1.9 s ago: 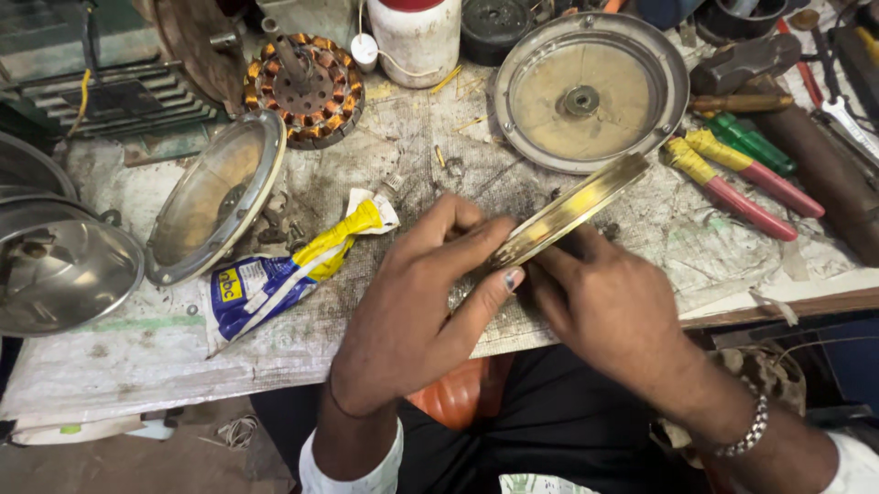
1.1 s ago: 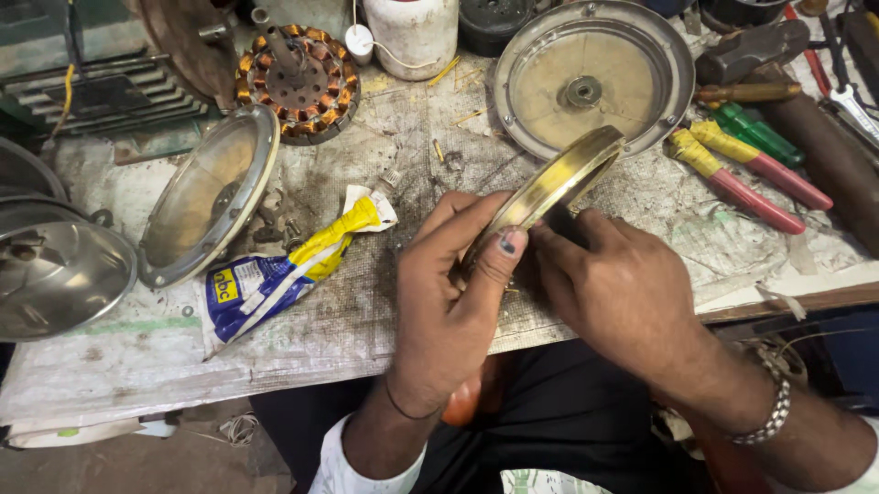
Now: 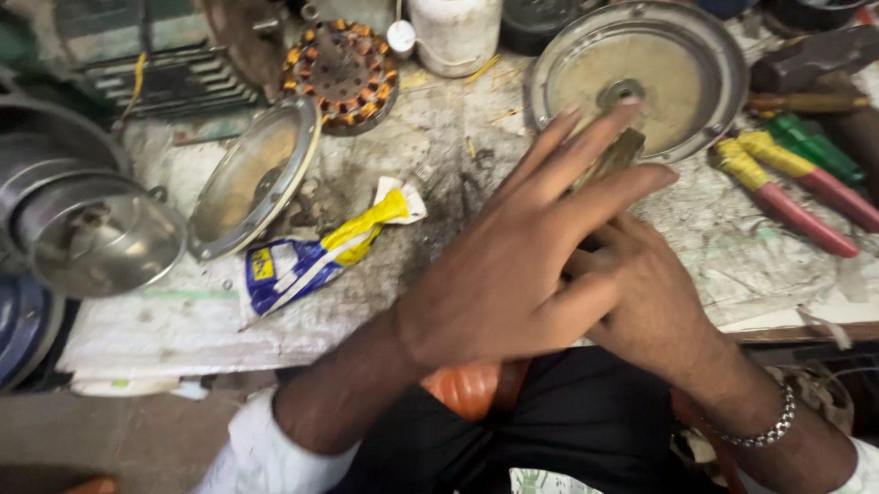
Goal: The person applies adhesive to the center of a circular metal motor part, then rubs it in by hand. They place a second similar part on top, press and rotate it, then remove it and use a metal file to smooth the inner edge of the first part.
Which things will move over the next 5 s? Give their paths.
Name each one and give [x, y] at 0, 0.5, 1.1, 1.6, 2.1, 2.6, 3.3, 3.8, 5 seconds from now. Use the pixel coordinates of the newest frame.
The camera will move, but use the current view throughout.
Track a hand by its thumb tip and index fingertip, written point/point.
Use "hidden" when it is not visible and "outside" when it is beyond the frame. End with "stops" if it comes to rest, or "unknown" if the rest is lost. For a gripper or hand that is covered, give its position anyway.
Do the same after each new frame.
gold-edged circular metal motor ring: [604, 178] [587, 201] [569, 206] [586, 201] [589, 188] [557, 206] [583, 209] stops
left hand: [600, 260]/[653, 164] [580, 221]/[618, 168] [579, 224]/[588, 172] [589, 219]/[605, 170] [564, 215]/[585, 179] [533, 232]/[533, 192] [550, 227]/[531, 258] stops
right hand: [559, 302]/[550, 252] [558, 297]/[563, 271] [566, 299]/[574, 271] [567, 290]/[579, 264] [549, 291]/[552, 269] [536, 310]/[525, 291] [556, 304]/[557, 279] [553, 312]/[552, 284] [551, 313]/[549, 292]

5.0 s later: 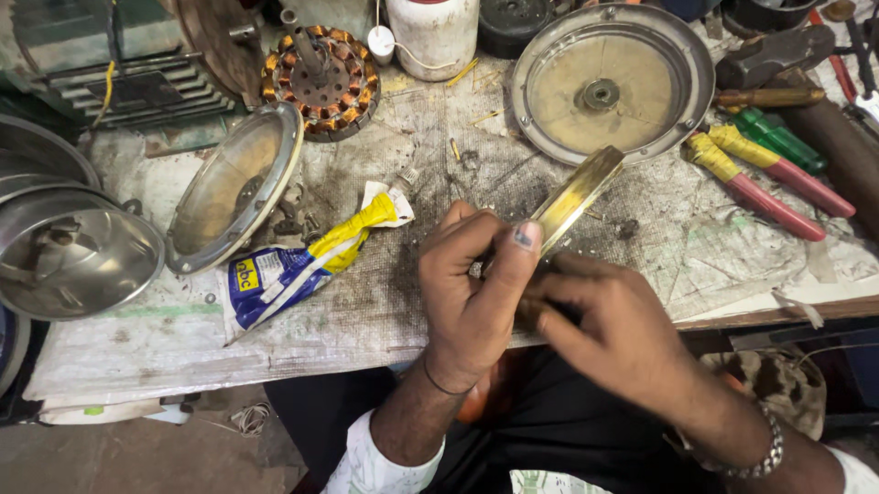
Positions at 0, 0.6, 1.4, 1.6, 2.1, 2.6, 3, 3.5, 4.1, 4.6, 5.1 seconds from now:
gold-edged circular metal motor ring: [566, 210] [566, 211] [565, 208] [566, 207] [565, 207] [566, 207] [563, 208] [539, 220] [571, 206] [562, 202] [569, 207]
left hand: [531, 229]/[512, 265] [538, 233]/[521, 266] [537, 231]/[520, 258] [536, 229]/[517, 259] [539, 229]/[519, 258] [537, 230]/[522, 256] [534, 233]/[521, 252] [509, 243]/[517, 229] [557, 229]/[548, 233] [547, 223]/[540, 232] [556, 230]/[549, 229]
right hand: [537, 314]/[533, 293] [533, 316]/[528, 287] [539, 310]/[534, 284] [538, 306]/[533, 279] [542, 308]/[534, 286] [542, 310]/[538, 289] [535, 308]/[537, 289] [520, 313]/[524, 275] [542, 293]/[549, 268] [553, 286]/[562, 250] [540, 291]/[551, 271]

